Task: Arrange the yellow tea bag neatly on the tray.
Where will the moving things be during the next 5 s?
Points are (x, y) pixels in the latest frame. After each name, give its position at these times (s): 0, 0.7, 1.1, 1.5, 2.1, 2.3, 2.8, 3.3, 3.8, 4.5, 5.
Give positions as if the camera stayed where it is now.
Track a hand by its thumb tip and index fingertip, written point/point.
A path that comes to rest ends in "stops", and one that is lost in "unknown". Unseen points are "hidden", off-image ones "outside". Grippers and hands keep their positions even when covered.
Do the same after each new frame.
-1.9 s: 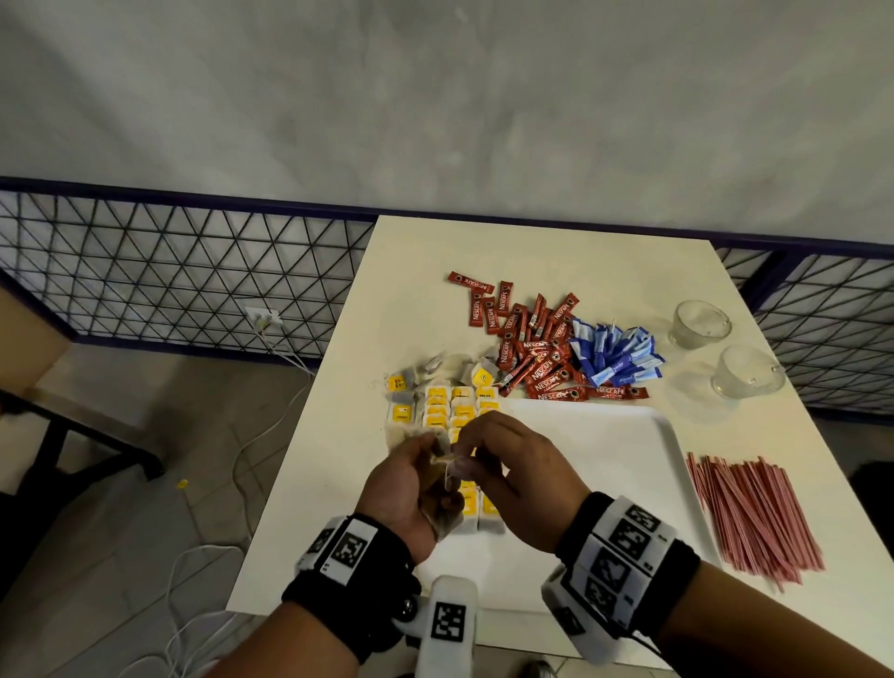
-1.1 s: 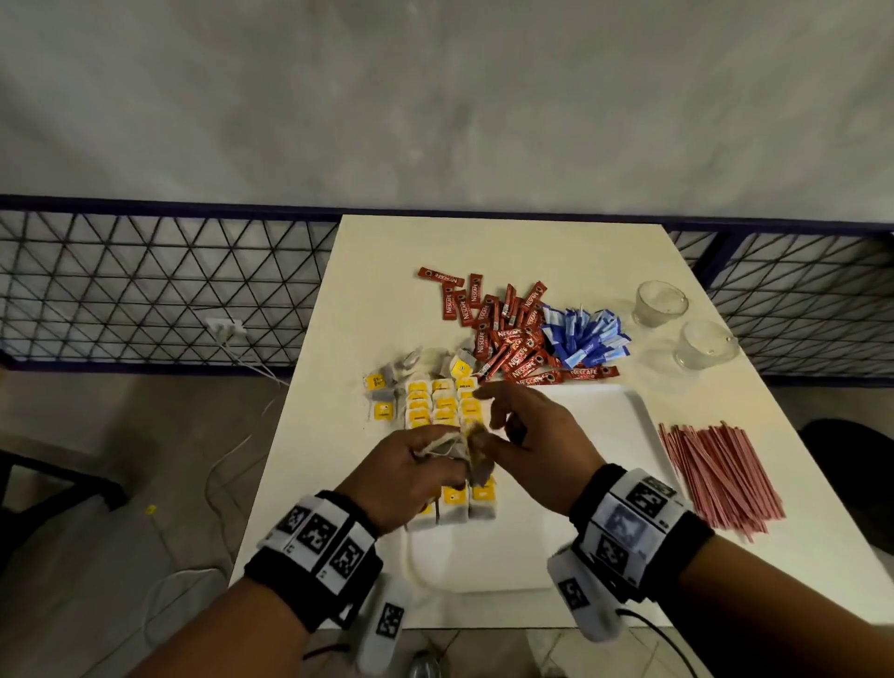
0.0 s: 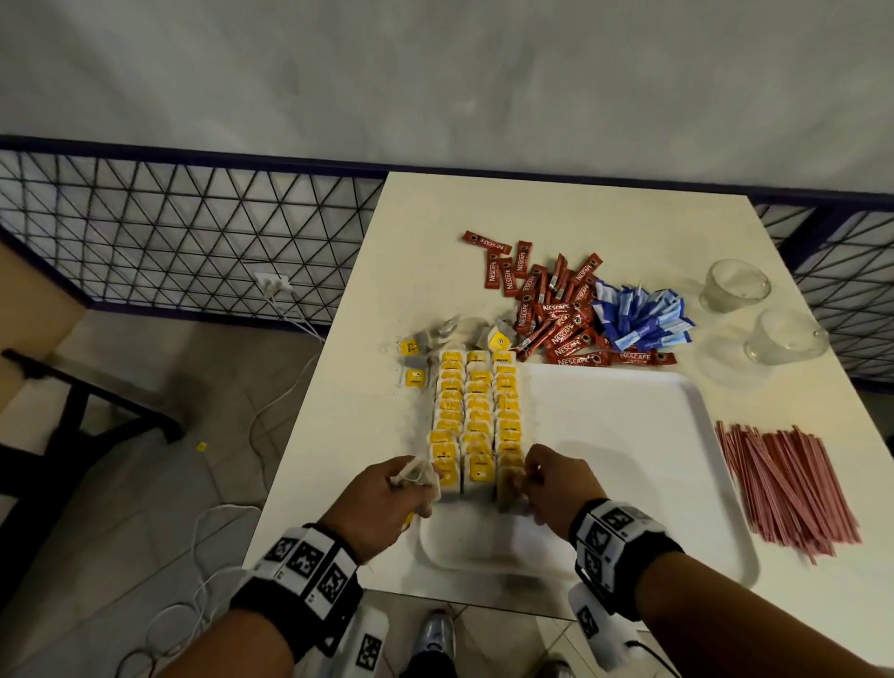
bunch of yellow-tagged tea bags: (416, 481) (412, 481) (432, 503) (445, 496) (466, 452) hidden hidden hidden hidden hidden hidden
yellow-tagged tea bag: hidden hidden (472, 466) (472, 457) (473, 444) (452, 440) (459, 468) (468, 494) (484, 504) stops
left hand: (425, 491)/(441, 480) (415, 427)/(433, 449) (430, 421)/(454, 431) (452, 414)/(474, 423) (497, 441)/(484, 416) (488, 441)/(472, 449) (491, 484)/(459, 489) (473, 491)/(459, 491) (492, 501)/(486, 481) (467, 478)/(467, 477) (486, 492)/(473, 493)
right hand: (517, 474)/(529, 482) (453, 477)/(450, 465) (442, 472)/(431, 450) (463, 442)/(462, 449) (479, 395)/(499, 426) (475, 408)/(493, 408) (479, 445)/(477, 454) (489, 462)/(481, 463) (503, 495)/(505, 483) (470, 471)/(464, 433) (457, 467)/(453, 446)

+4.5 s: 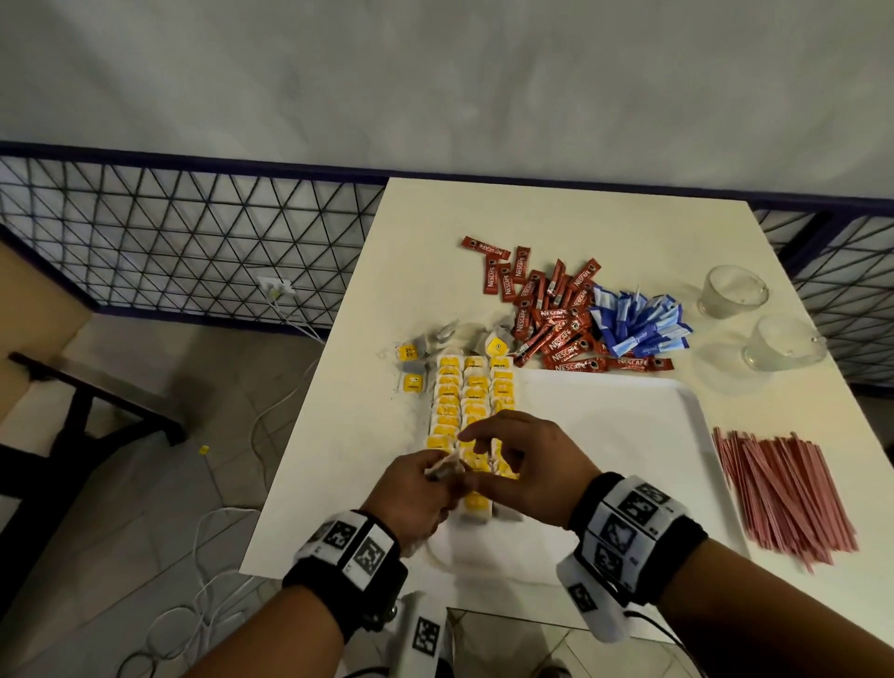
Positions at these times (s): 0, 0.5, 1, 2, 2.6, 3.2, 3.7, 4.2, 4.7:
bunch of yellow-tagged tea bags: hidden hidden (436, 459) (412, 500) (419, 505) (406, 490) (393, 476) (430, 446) (465, 458)
yellow-tagged tea bag: (444, 466) (460, 472) (481, 434) (499, 491) (476, 496) hidden hidden hidden (527, 513)
left hand: (462, 484)/(462, 483) (481, 498)/(468, 499) (463, 468)/(456, 463) (437, 499)/(414, 523) (440, 503)/(430, 489) (445, 509)/(448, 496) (375, 404)/(388, 434) (385, 394)/(413, 419) (510, 430)/(501, 446)
right hand: (464, 477)/(459, 439) (451, 473)/(447, 451) (477, 418)/(505, 430) (479, 494)/(472, 482) (478, 507)/(466, 493) (472, 502)/(464, 490) (443, 474)/(437, 453) (472, 485)/(455, 466) (507, 457)/(511, 453)

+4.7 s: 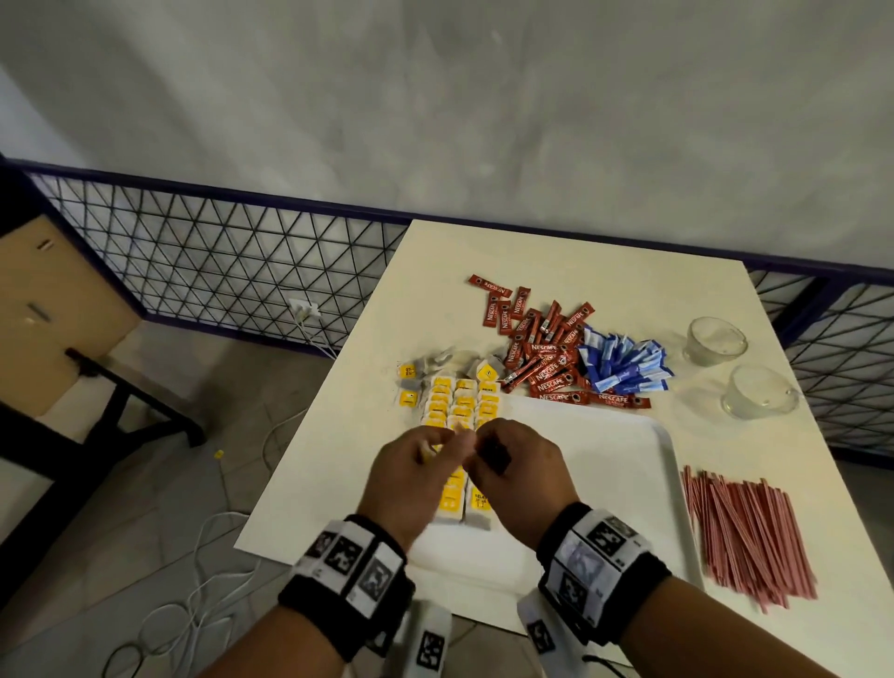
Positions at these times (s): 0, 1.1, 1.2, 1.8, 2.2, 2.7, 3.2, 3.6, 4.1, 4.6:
bunch of yellow-tagged tea bags: (429, 450) (401, 496) (397, 504) (391, 515) (396, 524) hidden hidden hidden hidden hidden
yellow-tagged tea bag: hidden (484, 498) (484, 509) (481, 516) (479, 522) (475, 508) (476, 513) stops
yellow-tagged tea bag: hidden hidden hidden hidden hidden hidden (447, 507) (449, 480) (444, 475) (441, 456)
left hand: (466, 429)/(463, 446) (426, 487)/(421, 494) (417, 497)/(411, 504) (413, 506)/(406, 513) (418, 521)/(413, 527) (425, 477)/(432, 502) (458, 443)/(486, 471) (463, 490)/(439, 511) (455, 482)/(444, 476) (455, 461)/(445, 473)
right hand: (468, 458)/(471, 453) (493, 498)/(493, 503) (494, 510)/(496, 519) (489, 517)/(501, 517) (473, 533)/(467, 512) (458, 506)/(453, 478) (457, 492)/(448, 483) (458, 466)/(459, 469) (455, 459)/(457, 465) (444, 452)/(446, 449)

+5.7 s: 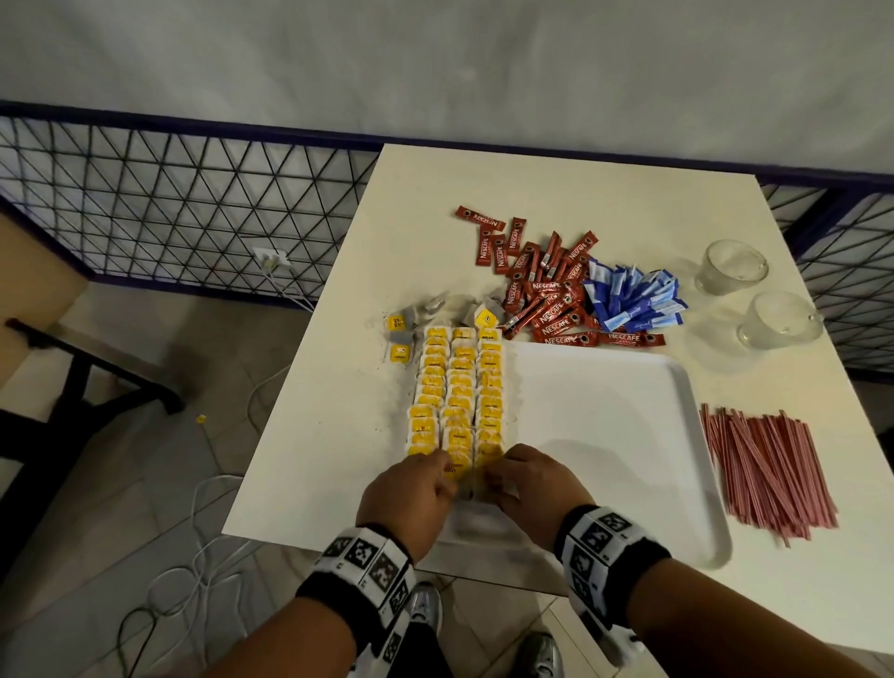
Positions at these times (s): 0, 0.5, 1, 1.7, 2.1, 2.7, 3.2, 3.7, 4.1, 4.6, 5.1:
small heap of yellow-tagged tea bags: (408, 324) (408, 324) hidden hidden hidden hidden (477, 443) (430, 397) (432, 405) (438, 375) (398, 374)
yellow-tagged tea bag: hidden hidden hidden hidden hidden hidden hidden (441, 347) (439, 343) (478, 345) (476, 387)
left hand: (450, 478)/(452, 464) (454, 461)/(465, 435) unknown

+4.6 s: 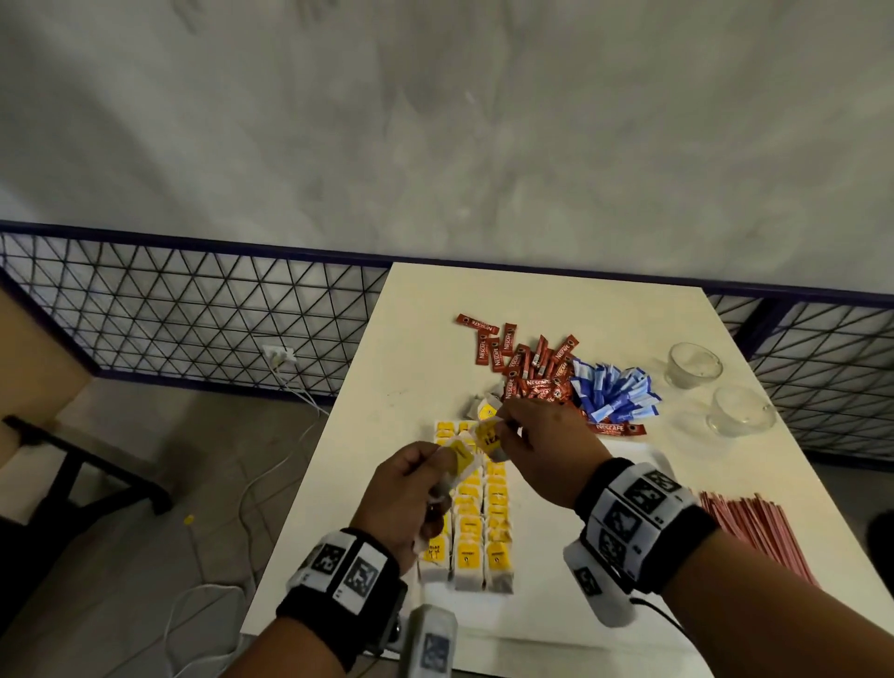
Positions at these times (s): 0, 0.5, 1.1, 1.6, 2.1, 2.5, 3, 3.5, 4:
small heap of yellow-tagged tea bags: (455, 464) (418, 466) (415, 570) (387, 580) hidden hidden hidden hidden hidden
yellow-tagged tea bag: (492, 438) (492, 475) (499, 570) (433, 567) (438, 560) (440, 561) hidden hidden hidden
yellow-tagged tea bag: hidden hidden hidden hidden hidden hidden (424, 543) (480, 535) (489, 525)
left hand: (447, 455)/(449, 469) (416, 457)/(425, 447) (424, 559)/(426, 556) (395, 563)/(396, 562) (428, 585)/(432, 573) (426, 583)/(428, 577) (441, 548)/(425, 493) (479, 562)/(464, 525) (503, 543)/(501, 544)
right hand: (497, 419)/(498, 426) (496, 457)/(504, 462) (496, 553)/(503, 560) (442, 553)/(439, 552) (467, 551)/(481, 547) (463, 574)/(456, 557) (453, 524)/(452, 528) (479, 507)/(482, 514) (486, 513)/(491, 522)

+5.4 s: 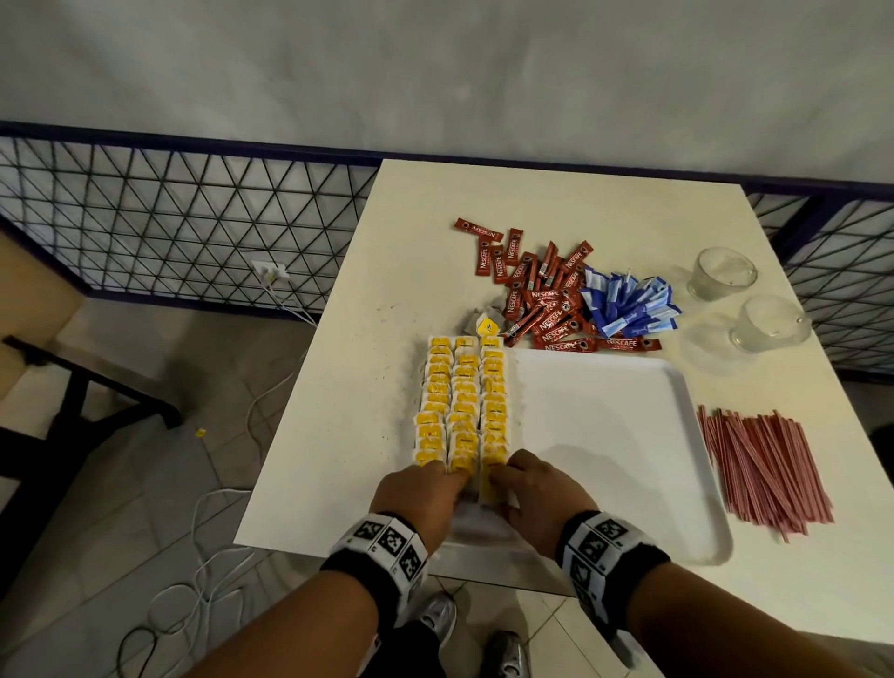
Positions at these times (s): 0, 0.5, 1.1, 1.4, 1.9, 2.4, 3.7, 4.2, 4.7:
yellow-tagged tea bag: hidden hidden hidden (435, 456) (440, 431) (464, 420) (466, 385) (471, 406) (466, 489)
left hand: (459, 486)/(465, 470) (461, 482)/(467, 449) (443, 467)/(439, 444) (418, 396)/(451, 408) (371, 374)/(445, 374) (467, 414)/(466, 407) (479, 401)/(457, 407) (472, 417)/(450, 437) (445, 494)/(447, 500)
right hand: (497, 501)/(488, 478) (496, 494)/(490, 473) (491, 494)/(483, 462) (464, 449)/(448, 421) (447, 472)/(446, 443) (480, 422)/(473, 419) (465, 398)/(483, 400) (472, 405)/(493, 428) (493, 488)/(489, 487)

